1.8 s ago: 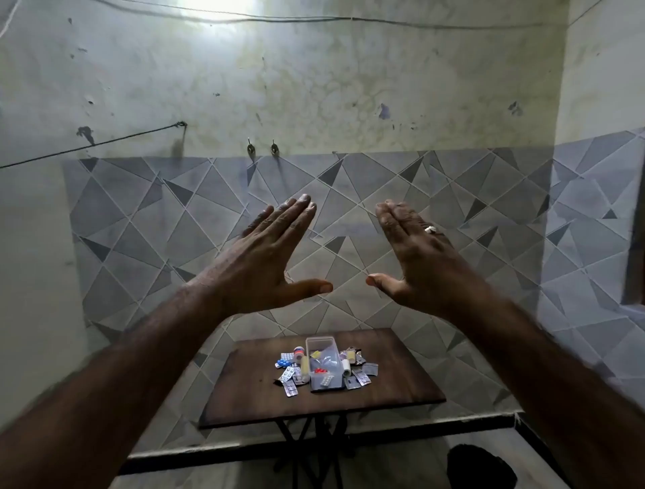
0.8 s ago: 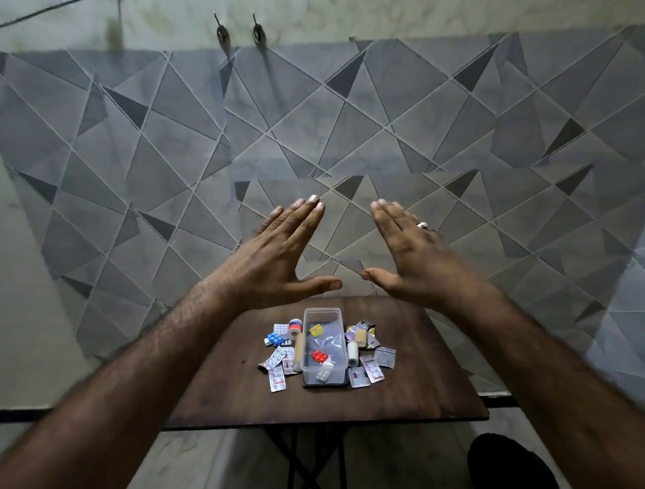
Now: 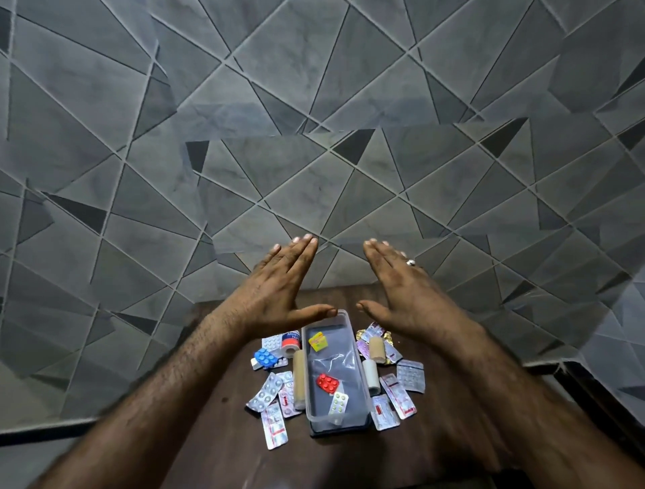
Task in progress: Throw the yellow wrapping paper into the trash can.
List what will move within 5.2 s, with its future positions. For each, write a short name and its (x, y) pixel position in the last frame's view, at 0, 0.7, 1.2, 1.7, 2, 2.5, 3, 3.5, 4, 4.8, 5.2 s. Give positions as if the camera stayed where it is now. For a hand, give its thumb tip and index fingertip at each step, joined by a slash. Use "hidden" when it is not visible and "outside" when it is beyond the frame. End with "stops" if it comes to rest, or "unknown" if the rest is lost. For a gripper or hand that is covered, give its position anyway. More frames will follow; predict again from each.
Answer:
yellow wrapper in clear plastic: (319, 342) (319, 342) (319, 342) (319, 342) (316, 339) (315, 349) (325, 357) (318, 356) (335, 324) (430, 331) (518, 341)
left hand: (333, 308)/(316, 236) (340, 316)/(322, 272) (329, 342)/(315, 309) (323, 359)/(319, 327) (321, 354)/(319, 332) (320, 363)/(318, 339) (330, 348)/(320, 334) (326, 363)/(318, 354) (330, 326)/(329, 321) (428, 324)/(435, 323) (521, 325)/(519, 325)
right hand: (357, 299)/(364, 236) (352, 305)/(353, 266) (342, 336)/(340, 305) (333, 355)/(328, 331) (325, 347)/(316, 324) (321, 339)/(318, 332) (326, 335)/(327, 333) (319, 347)/(321, 341) (337, 312)/(336, 313) (434, 316)/(436, 312) (524, 334)/(529, 323)

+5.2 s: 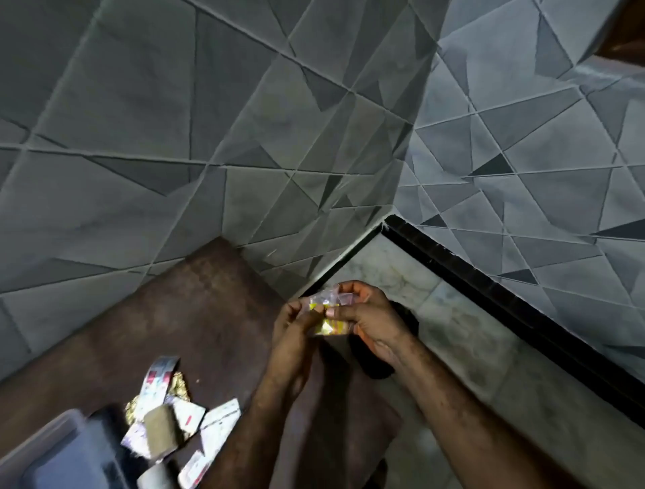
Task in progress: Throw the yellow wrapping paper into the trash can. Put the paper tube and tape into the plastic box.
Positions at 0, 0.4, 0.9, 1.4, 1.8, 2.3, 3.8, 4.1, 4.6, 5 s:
yellow wrapper in clear plastic: (329, 316) (389, 307) (404, 317) (390, 328) (387, 324) (390, 322) hidden hidden hidden hidden
left hand: (322, 310)/(321, 306) (392, 279)/(396, 285) (395, 299)/(398, 302) (385, 316)/(386, 319) (380, 318)/(379, 322) (387, 308)/(387, 315) (94, 404)/(71, 375) outside outside outside
right hand: (329, 319)/(330, 299) (392, 305)/(394, 293) (411, 312)/(412, 315) (402, 328)/(400, 324) (398, 322)/(396, 323) (399, 310)/(396, 315) (132, 391)/(132, 361) outside/(17, 473) outside outside

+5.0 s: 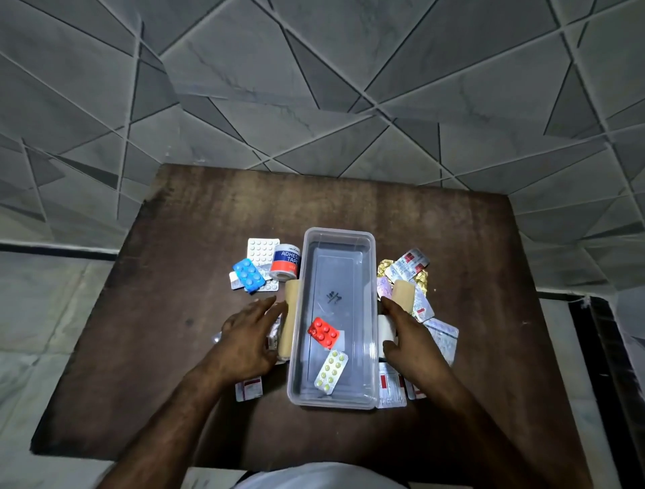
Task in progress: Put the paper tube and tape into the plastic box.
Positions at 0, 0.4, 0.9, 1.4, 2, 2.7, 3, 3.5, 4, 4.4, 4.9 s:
long brown paper tube: (289, 319) (292, 313) (289, 299) (269, 299) (333, 249) (331, 253) (332, 254) (334, 274) stops
white bandage roll: (385, 336) (385, 338) (388, 335) (406, 304) (366, 247) (351, 259) (351, 261) (357, 260) stops
adhesive tape roll: (285, 261) (285, 261) (285, 261) (285, 261) (285, 261) (285, 261) (285, 261) (285, 261) (290, 263) (287, 262) (299, 252)
short tan bandage roll: (403, 296) (403, 296) (403, 296) (403, 296) (403, 296) (403, 296) (403, 296) (403, 296) (400, 294) (401, 293) (391, 266)
left hand: (277, 354)/(282, 300) (299, 357)/(297, 302) (302, 328)/(295, 316) (268, 326)/(261, 309) (335, 272)/(327, 255) (333, 279)/(328, 258) (331, 281)/(330, 262) (293, 245)/(296, 218) (291, 279)/(296, 240) (288, 280)/(286, 239) (300, 270)/(298, 226)
right hand: (384, 340)/(376, 297) (368, 348)/(372, 304) (376, 353)/(383, 304) (401, 331)/(415, 274) (365, 268)/(368, 214) (351, 278)/(351, 235) (355, 278)/(351, 245) (394, 259)/(396, 228) (397, 323)/(394, 269) (398, 320)/(397, 272) (383, 288)/(392, 239)

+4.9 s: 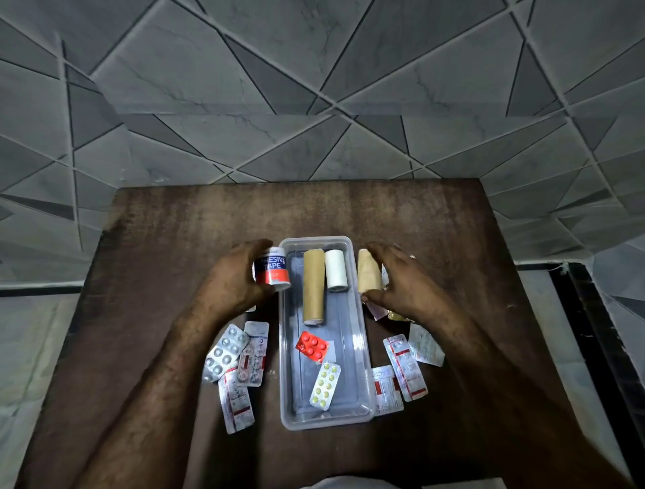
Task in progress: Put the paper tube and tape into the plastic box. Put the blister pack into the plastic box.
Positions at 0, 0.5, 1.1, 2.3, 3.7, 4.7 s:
adhesive tape roll: (273, 269) (311, 319) (323, 356) (320, 343) stops
short tan bandage roll: (369, 273) (337, 304) (336, 312) (339, 307) stops
silver blister pack with large round pills: (226, 353) (226, 353) (226, 353) (226, 349) (225, 359) (307, 380)
short silver blister pack with red mark: (386, 390) (386, 390) (386, 390) (382, 393) (386, 388) (346, 370)
left hand: (276, 289)/(268, 242) (312, 337)/(314, 290) (319, 373)/(327, 323) (224, 370)/(210, 353) (217, 365)/(218, 362) (290, 380)/(290, 380)
right hand: (364, 295)/(368, 243) (335, 326)/(331, 275) (341, 328)/(334, 289) (378, 414)/(374, 351) (392, 384)/(381, 367) (361, 353)/(349, 349)

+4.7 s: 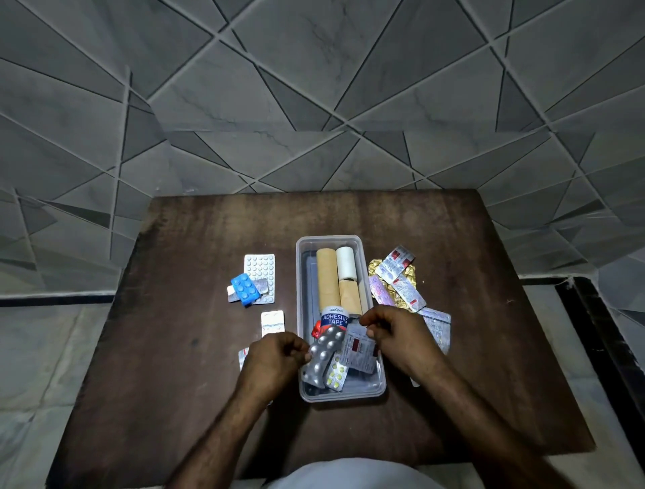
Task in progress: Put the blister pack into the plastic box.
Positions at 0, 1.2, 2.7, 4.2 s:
silver blister pack with large round pills: (322, 357) (345, 369) (333, 377) (333, 377)
salmon pill blister pack with white back: (272, 324) (272, 324) (275, 335) (312, 261)
long silver blister pack with red stripe: (405, 334) (405, 334) (409, 356) (337, 266)
left hand: (308, 355)/(308, 354) (330, 356)/(333, 338) (277, 342)/(260, 331) (310, 258)/(305, 264)
right hand: (371, 329)/(361, 326) (367, 353)/(358, 344) (411, 360)/(418, 347) (345, 260)/(344, 250)

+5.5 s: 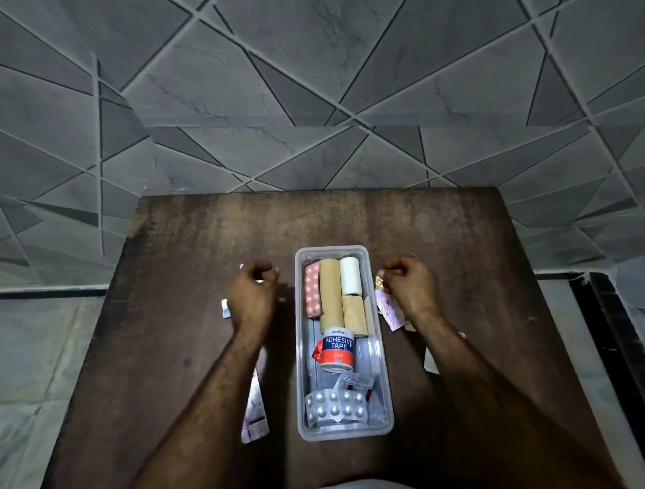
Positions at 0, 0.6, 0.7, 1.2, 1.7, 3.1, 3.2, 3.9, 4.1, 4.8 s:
blue blister pack: hidden (241, 299) (240, 299) (239, 297) (247, 280) (330, 280) stops
small lilac blister pack: (390, 310) (387, 303) (388, 304) (390, 303) (383, 269) (349, 277) stops
narrow silver blister strip: (227, 309) (227, 309) (227, 309) (227, 309) (227, 309) (227, 309) (227, 309) (253, 298) (249, 303) (314, 330)
small silver blister strip with red print: (413, 305) (413, 305) (413, 305) (413, 305) (413, 305) (413, 305) (413, 305) (413, 302) (416, 307) (357, 309)
left hand: (277, 270)/(276, 271) (260, 311)/(238, 302) (260, 311)/(236, 302) (256, 313)/(237, 302) (255, 290)/(249, 277) (298, 262)/(300, 256) (269, 268)/(270, 258) (238, 316)/(235, 308) (238, 320)/(232, 317) (320, 347)/(294, 330)
right hand: (380, 273)/(380, 269) (385, 315)/(396, 306) (387, 316)/(396, 306) (393, 306)/(394, 302) (381, 275)/(386, 273) (380, 264)/(380, 262) (403, 275)/(403, 271) (414, 318)/(419, 309) (410, 322)/(421, 311) (350, 321)/(363, 306)

